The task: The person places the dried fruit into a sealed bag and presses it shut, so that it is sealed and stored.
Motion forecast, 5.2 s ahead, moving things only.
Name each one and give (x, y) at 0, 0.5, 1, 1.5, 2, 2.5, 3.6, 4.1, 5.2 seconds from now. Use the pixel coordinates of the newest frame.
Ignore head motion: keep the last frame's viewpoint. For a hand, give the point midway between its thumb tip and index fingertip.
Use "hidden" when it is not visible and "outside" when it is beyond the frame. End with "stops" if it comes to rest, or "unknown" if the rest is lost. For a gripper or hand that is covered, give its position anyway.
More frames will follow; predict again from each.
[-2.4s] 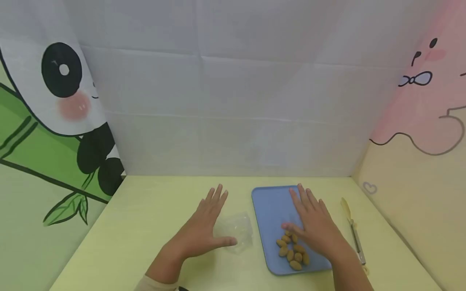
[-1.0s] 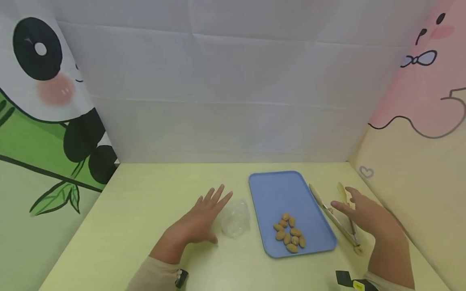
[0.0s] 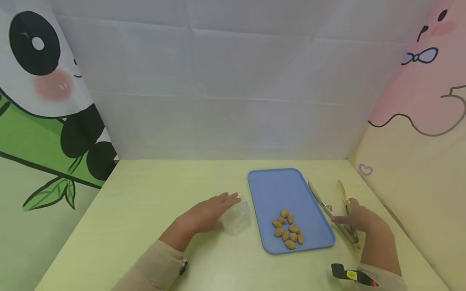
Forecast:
clear plastic cup: (236, 216) (233, 206) (228, 204) (225, 203) (224, 203) (222, 201) (222, 203) (222, 203) (225, 206)
yellow-tipped metal tongs: (339, 213) (338, 212) (338, 212) (337, 210) (340, 205) (343, 194) (326, 201) (323, 200) (325, 215)
left hand: (224, 210) (224, 204) (220, 202) (218, 202) (219, 201) (217, 201) (218, 203) (218, 204) (221, 207)
right hand: (334, 207) (333, 208) (331, 209) (334, 210) (337, 206) (341, 196) (325, 211) (320, 208) (328, 224)

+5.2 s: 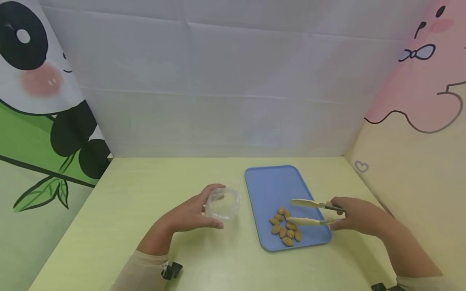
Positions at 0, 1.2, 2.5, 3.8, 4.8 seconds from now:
clear plastic cup: (222, 205) (231, 208) (234, 208) stops
yellow-tipped metal tongs: (323, 213) (321, 215) (318, 207) (305, 209) (280, 209)
brown almond: (288, 215) (288, 215) (282, 201) (265, 199) (240, 204)
left hand: (218, 205) (225, 209) (227, 208) (230, 210) (231, 211)
right hand: (324, 221) (324, 221) (324, 216) (312, 219) (287, 218)

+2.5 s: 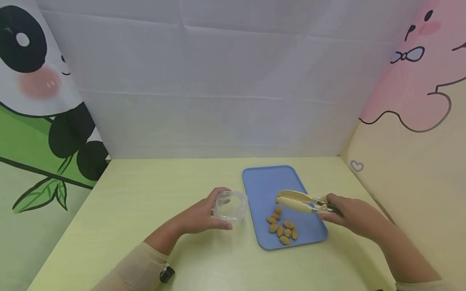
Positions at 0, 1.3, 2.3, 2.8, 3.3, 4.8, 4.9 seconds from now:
yellow-tipped metal tongs: (312, 205) (300, 207) (276, 208) (278, 200) (299, 191) (316, 210) (316, 210)
brown almond: (279, 200) (262, 198) (237, 203) (236, 212) stops
right hand: (318, 214) (306, 217) (282, 216) (282, 210) (302, 201) (316, 215) (316, 216)

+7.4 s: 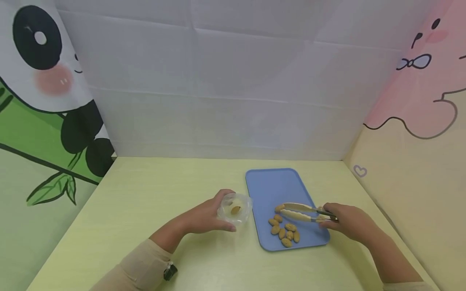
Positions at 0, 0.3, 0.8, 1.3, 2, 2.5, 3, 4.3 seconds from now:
yellow-tipped metal tongs: (314, 215) (315, 212) (315, 211) (316, 208) (311, 205) (298, 206) (286, 201) (321, 197)
brown almond: (280, 208) (282, 204) (281, 202) (280, 197) (272, 194) (257, 198) (241, 215) (233, 214)
right hand: (317, 222) (318, 220) (319, 220) (320, 216) (316, 214) (305, 214) (293, 210) (322, 201)

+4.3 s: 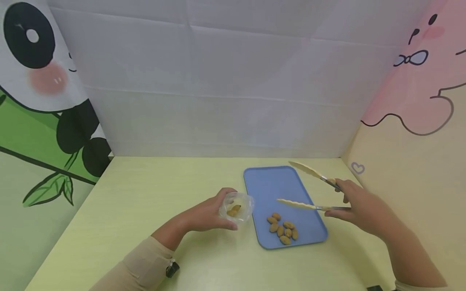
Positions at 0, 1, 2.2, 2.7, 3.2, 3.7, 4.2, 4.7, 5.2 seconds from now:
yellow-tipped metal tongs: (319, 194) (313, 214) (304, 213) (305, 213) (308, 208) (306, 203) (304, 202) (300, 200) (288, 202)
brown almond: (276, 216) (276, 216) (276, 214) (277, 211) (279, 201) (276, 196) (273, 193) (265, 191) (251, 196)
right hand: (320, 198) (315, 219) (308, 220) (310, 219) (311, 215) (310, 212) (309, 211) (304, 207) (294, 211)

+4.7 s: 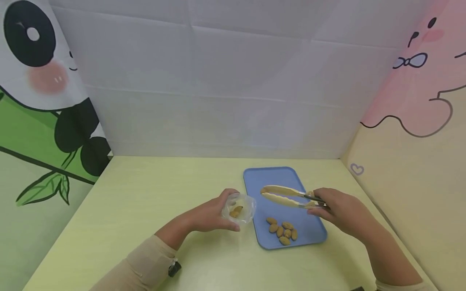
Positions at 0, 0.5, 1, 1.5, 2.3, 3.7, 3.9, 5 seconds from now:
yellow-tipped metal tongs: (301, 200) (290, 203) (284, 201) (301, 193) (309, 205) (304, 219) (303, 218) (303, 215)
brown almond: (266, 191) (252, 196) (241, 212) stops
right hand: (305, 208) (296, 211) (286, 208) (300, 198) (311, 209) (309, 225) (310, 223) (308, 220)

